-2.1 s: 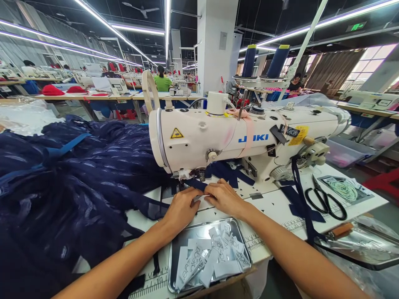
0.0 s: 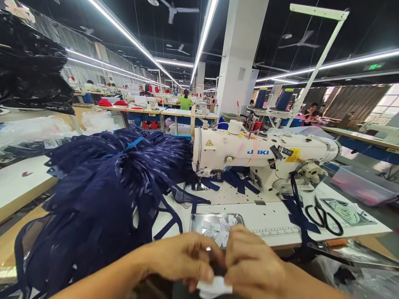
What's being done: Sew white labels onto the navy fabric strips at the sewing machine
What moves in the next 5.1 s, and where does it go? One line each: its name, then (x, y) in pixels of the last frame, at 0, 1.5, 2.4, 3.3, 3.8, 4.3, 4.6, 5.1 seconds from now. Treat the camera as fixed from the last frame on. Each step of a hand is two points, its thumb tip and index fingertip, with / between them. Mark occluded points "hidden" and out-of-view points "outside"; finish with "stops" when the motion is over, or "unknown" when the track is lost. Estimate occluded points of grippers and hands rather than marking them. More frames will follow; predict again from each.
white garment label: (214, 287) (196, 189) (197, 189) hidden hidden hidden (199, 189) (200, 190)
navy fabric piece with strap: (190, 198) (190, 194) (190, 195) (203, 187) (200, 192) stops
small navy fabric tab: hidden hidden hidden (239, 185) (216, 194) (210, 195) (206, 194) (205, 194)
left hand: (220, 269)/(221, 261) (201, 189)/(197, 194) (200, 190)/(196, 194) (202, 190)/(200, 196) (198, 196)/(196, 199) (197, 195)/(195, 200) (198, 194)/(196, 198) (200, 195)/(198, 198)
right hand: (231, 278)/(226, 282) (198, 188)/(203, 190) (205, 188)/(207, 195) (241, 178)/(238, 179) (217, 196)/(215, 194) (211, 191)/(212, 195) (207, 190)/(206, 195) (206, 191)/(206, 196)

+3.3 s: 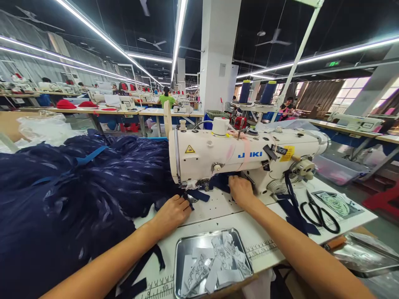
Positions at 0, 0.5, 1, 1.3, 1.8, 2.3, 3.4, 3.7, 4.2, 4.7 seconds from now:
navy fabric piece with strap: (189, 204) (185, 211) (183, 213) (184, 211) (186, 211) (185, 211) (182, 199) (181, 199) (183, 199) (185, 197)
small navy fabric tab: (231, 193) (206, 209) (199, 212) (194, 211) (193, 213) (193, 211) (187, 199) (186, 200) (190, 200) (192, 199)
left hand: (188, 209)/(186, 216) (185, 216)/(182, 221) (183, 216)/(180, 222) (183, 216)/(181, 221) (186, 216)/(184, 220) (183, 217)/(180, 222) (181, 215)/(188, 217) (180, 215)/(188, 215) (183, 208)/(186, 214) (187, 212)/(184, 211)
right hand: (233, 185)/(230, 186) (207, 212)/(205, 209) (200, 207)/(201, 212) (195, 206)/(195, 213) (193, 207)/(194, 214) (197, 220)/(192, 220) (199, 203)/(188, 202) (199, 203)/(188, 202) (198, 200)/(187, 200) (198, 199)/(188, 196)

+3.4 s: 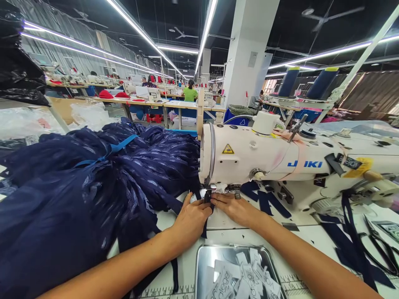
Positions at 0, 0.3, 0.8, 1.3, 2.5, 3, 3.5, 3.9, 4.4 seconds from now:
left hand: (203, 214)/(210, 218) (202, 215)/(210, 216) (205, 208)/(208, 215) (209, 213)/(206, 211) (198, 205)/(208, 203) (203, 202)/(207, 203) (203, 206)/(207, 208) (192, 215)/(207, 207) (191, 209)/(208, 205)
right hand: (222, 205)/(210, 201) (222, 205)/(210, 201) (221, 201)/(209, 199) (221, 200)/(210, 195) (217, 208)/(209, 204) (216, 208)/(210, 206) (218, 208)/(210, 207) (217, 209)/(210, 206) (213, 211)/(209, 203)

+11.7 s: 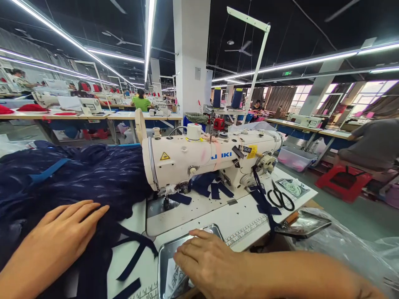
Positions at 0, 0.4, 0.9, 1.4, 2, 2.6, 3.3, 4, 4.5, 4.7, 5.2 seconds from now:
navy fabric piece with strap: hidden (84, 251) (121, 241) (148, 234) (167, 225) (158, 221) (146, 236) (148, 235) (155, 223) (155, 225) (150, 225)
left hand: (93, 226)/(107, 211) (73, 276)/(81, 289) unknown
right hand: (189, 279)/(179, 269) (163, 250)/(153, 247) unknown

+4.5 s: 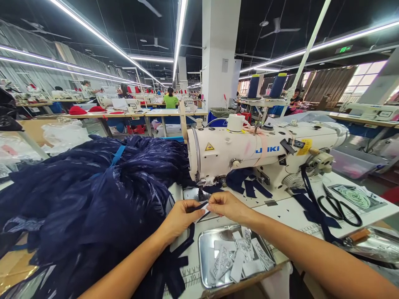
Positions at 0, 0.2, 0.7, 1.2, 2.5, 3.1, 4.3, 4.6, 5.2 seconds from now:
navy fabric piece with strap: (198, 206) (198, 208) (194, 207) (206, 205) (202, 206) (203, 206) (201, 196) stops
small navy fabric tab: hidden hidden hidden (249, 187) (210, 206) (209, 206) (203, 194) stops
left hand: (211, 211)/(205, 215) (210, 211)/(205, 217) (203, 208)/(201, 216) (205, 208)/(203, 212) (201, 210)/(198, 216) (203, 211)/(203, 212) (203, 212)/(204, 215) (204, 209)/(205, 213) (204, 206)/(206, 208)
right hand: (206, 208)/(214, 211) (206, 208)/(214, 211) (234, 195)/(231, 195) (245, 180)/(243, 182) (211, 202)/(212, 207) (210, 202)/(212, 208) (214, 203)/(206, 201) (215, 201)/(204, 198) (216, 199)/(204, 195)

